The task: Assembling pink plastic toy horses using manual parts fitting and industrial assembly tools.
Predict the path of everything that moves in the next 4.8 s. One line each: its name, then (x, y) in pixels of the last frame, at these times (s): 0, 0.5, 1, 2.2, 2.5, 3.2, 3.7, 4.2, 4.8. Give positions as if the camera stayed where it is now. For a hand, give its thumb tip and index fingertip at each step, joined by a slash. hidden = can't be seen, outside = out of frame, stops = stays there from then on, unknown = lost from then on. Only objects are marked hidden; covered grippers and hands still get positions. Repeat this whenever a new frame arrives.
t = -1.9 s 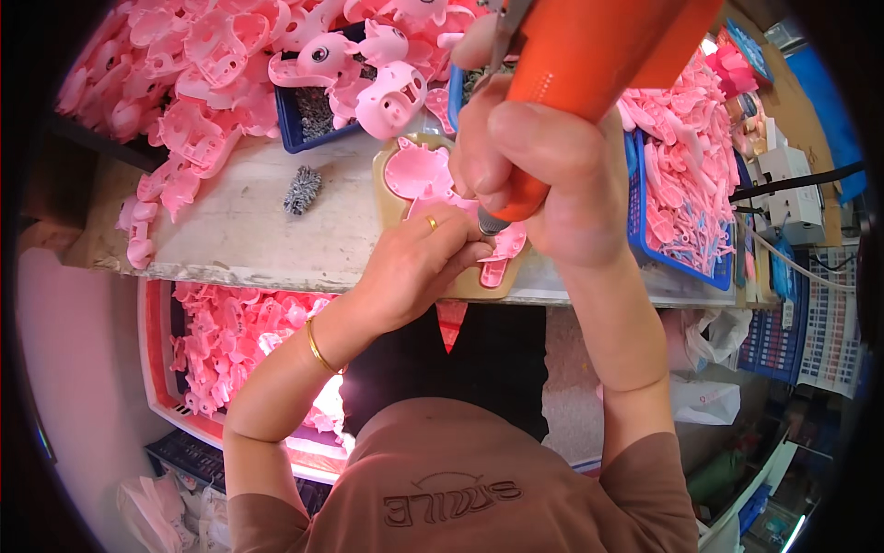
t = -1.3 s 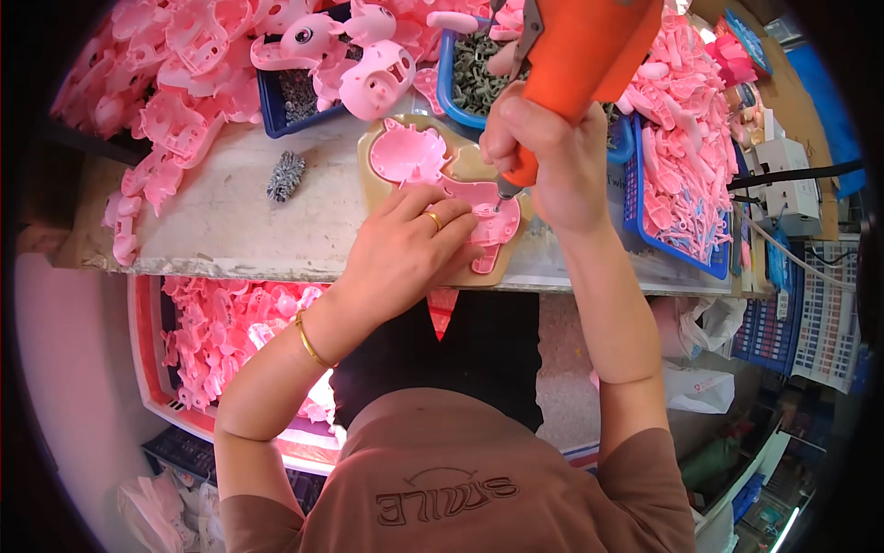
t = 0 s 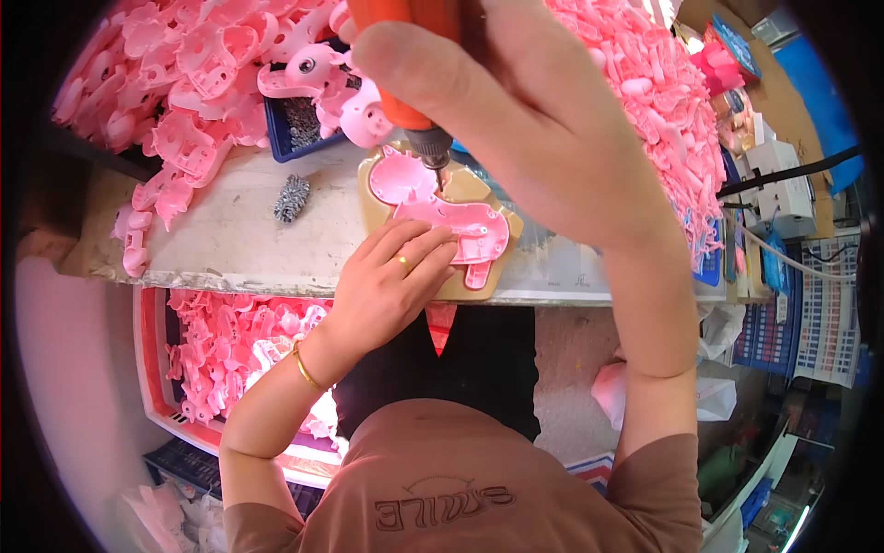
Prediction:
orange electric screwdriver: (412, 48) outside stops
black screw-feeding driver with blue hose: hidden (437, 6) (460, 82) (499, 0) outside stops
pink horse half with legs: (439, 218) (436, 220) (440, 225) (431, 227) (278, 371) hidden hidden hidden hidden
pink horse leg piece: hidden hidden hidden hidden hidden hidden (464, 213) (411, 256) (407, 259)
pink horse leg piece: hidden hidden hidden hidden hidden hidden hidden (514, 159) (484, 256)
left hand: (439, 272)/(446, 244) (421, 282)/(425, 242) (432, 280)/(437, 245) (406, 287)/(413, 269) (244, 414)/(252, 393) (438, 324)/(459, 291) (440, 259)/(453, 238) (416, 290)/(417, 270) (181, 229)/(157, 218)

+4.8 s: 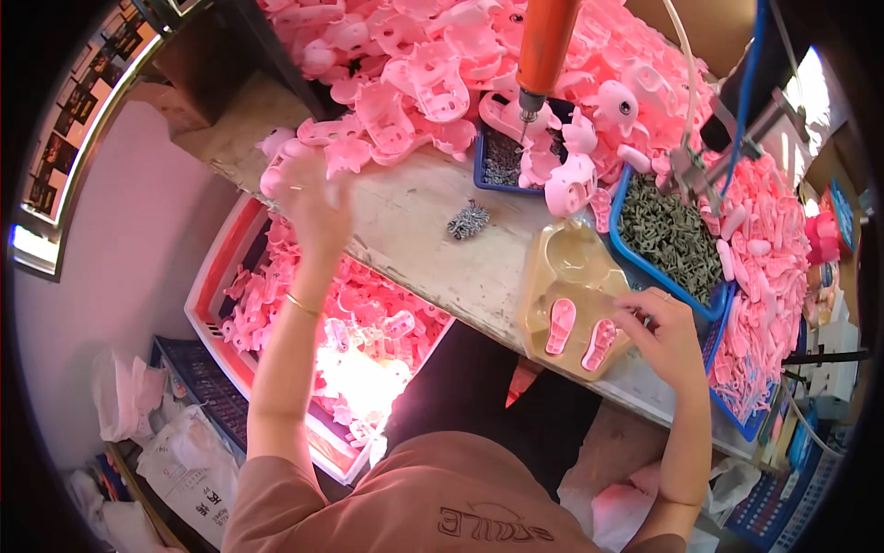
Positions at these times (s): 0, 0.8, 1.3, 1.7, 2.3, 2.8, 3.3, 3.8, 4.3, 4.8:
pink horse half with legs: (280, 159) (486, 235) (559, 311) (554, 315) (558, 315) (558, 318) (549, 344) (539, 361) (529, 374) (519, 386)
left hand: (341, 183)/(325, 159) (445, 299)/(421, 264) unknown
right hand: (618, 321)/(619, 308) (549, 311)/(562, 264) (561, 351)/(569, 311) (558, 356)/(569, 308) (570, 349)/(575, 310) (572, 354)/(576, 314) (553, 383)/(565, 338) (545, 399)/(557, 359) (537, 405)/(549, 367) (536, 408)/(545, 381)

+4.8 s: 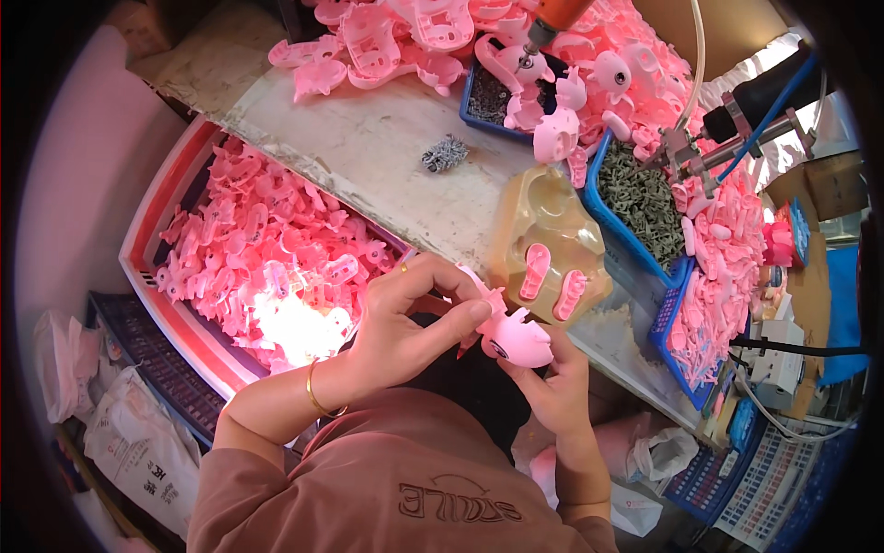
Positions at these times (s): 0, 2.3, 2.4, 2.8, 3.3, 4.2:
pink horse half with legs: (503, 329) (255, 232) hidden hidden hidden hidden
pink legless horse shell: hidden hidden hidden hidden (370, 7) (462, 237)
left hand: (477, 309)/(474, 299) (216, 253)/(221, 265) (182, 275)/(174, 279) (367, 113)/(365, 79) (346, 20)/(354, 14) (351, 215)/(385, 213)
right hand: (505, 358)/(515, 330) (422, 368)/(419, 348) (414, 371)/(410, 356) (423, 353)/(420, 339) (446, 351)/(443, 339) (477, 320)/(494, 267)

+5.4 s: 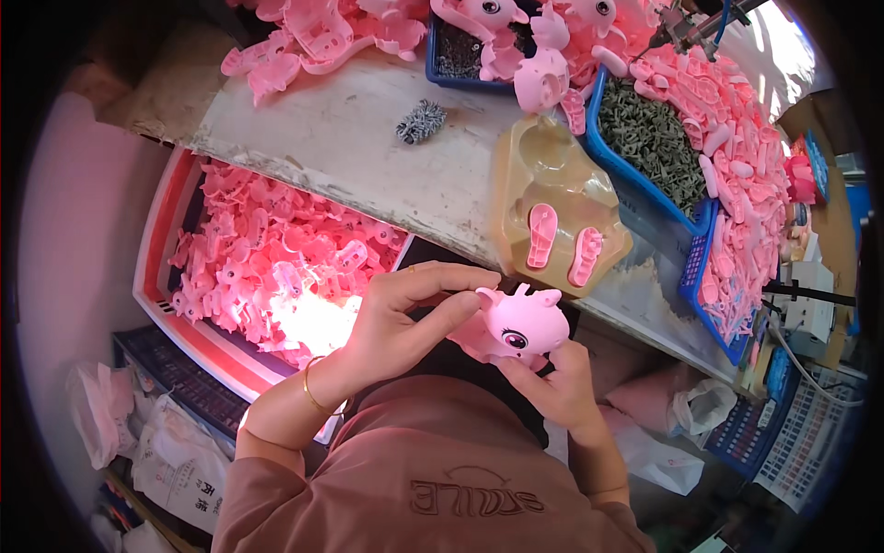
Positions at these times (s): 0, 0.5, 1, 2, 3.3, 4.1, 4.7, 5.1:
pink legless horse shell: (508, 329) (508, 332) (497, 339) (497, 339) (494, 334) (497, 335) (495, 334) (484, 334)
pink legless horse shell: hidden hidden hidden hidden (380, 32) (342, 46) (346, 50) (352, 46)
left hand: (467, 300)/(487, 280) (465, 304)/(486, 284) (455, 292)/(481, 284) (461, 293)/(477, 287) (388, 96)/(395, 67) (331, 24)/(347, 24) stops
right hand: (501, 364)/(504, 337) (497, 364)/(506, 333) (491, 372)/(499, 344) (493, 374)/(501, 343) (497, 363)/(499, 332) (498, 366)/(500, 335) (492, 365)/(501, 334) (483, 365)/(492, 334)

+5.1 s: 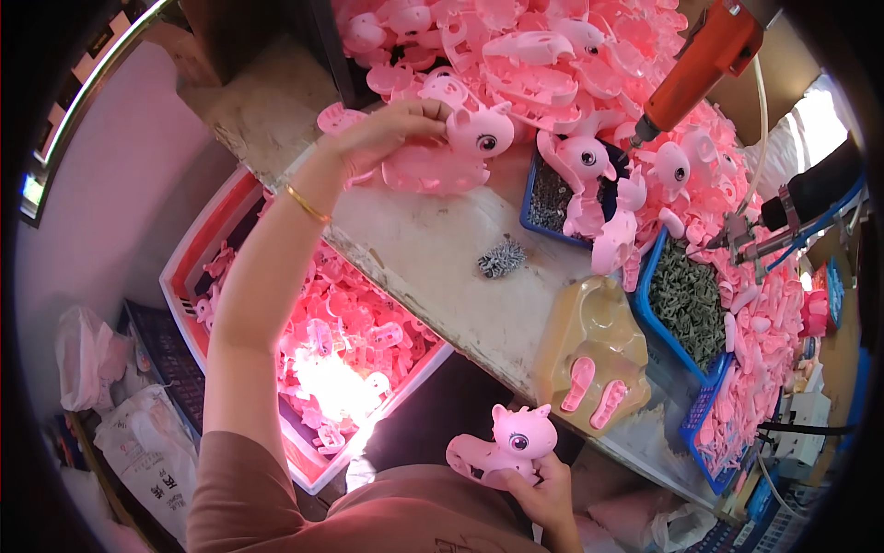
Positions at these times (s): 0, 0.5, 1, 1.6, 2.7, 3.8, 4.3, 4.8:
pink legless horse shell: (504, 447) (496, 451) (490, 442) (492, 438) (489, 439) (478, 435) stops
pink legless horse shell: (453, 152) (496, 192) (467, 190) (467, 190) hidden hidden hidden hidden
pink legless horse shell: hidden hidden hidden outside (479, 51) (493, 193) (490, 203) (502, 175)
pink legless horse shell: hidden hidden hidden hidden (453, 205) (460, 228) (462, 239) (471, 212)
left hand: (445, 129)/(458, 130) (507, 203)/(505, 172) outside outside (419, 69)/(422, 57) (423, 236)/(446, 189) (425, 249)/(444, 195) (424, 205)/(441, 173)
right hand: (498, 473)/(510, 447) (494, 474)/(503, 447) (489, 466)/(499, 437) (490, 462)/(500, 434) (486, 463)/(496, 436) (472, 464)/(487, 432) (471, 467)/(484, 436) (471, 467)/(482, 437)

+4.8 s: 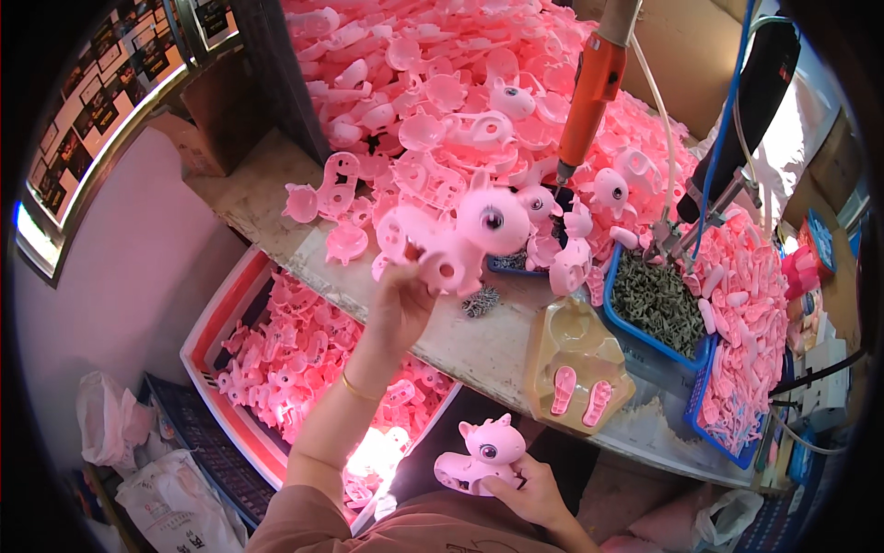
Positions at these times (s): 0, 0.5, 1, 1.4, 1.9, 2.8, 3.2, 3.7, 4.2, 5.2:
pink legless horse shell: (463, 232) (448, 129) stops
pink legless horse shell: (326, 191) (326, 191) (321, 178) (358, 197) (423, 253) (369, 216) (357, 208) (365, 221) stops
pink legless horse shell: hidden hidden hidden hidden hidden hidden hidden (406, 59) (415, 48) (409, 214)
left hand: (406, 266)/(416, 239) (386, 145)/(358, 128) (308, 162)/(321, 171) (356, 222)/(344, 229) (411, 272)/(391, 264) (363, 219)/(353, 218) (346, 204)/(326, 186) (412, 88)/(401, 71) (423, 67)/(397, 50) (382, 132)/(473, 182)

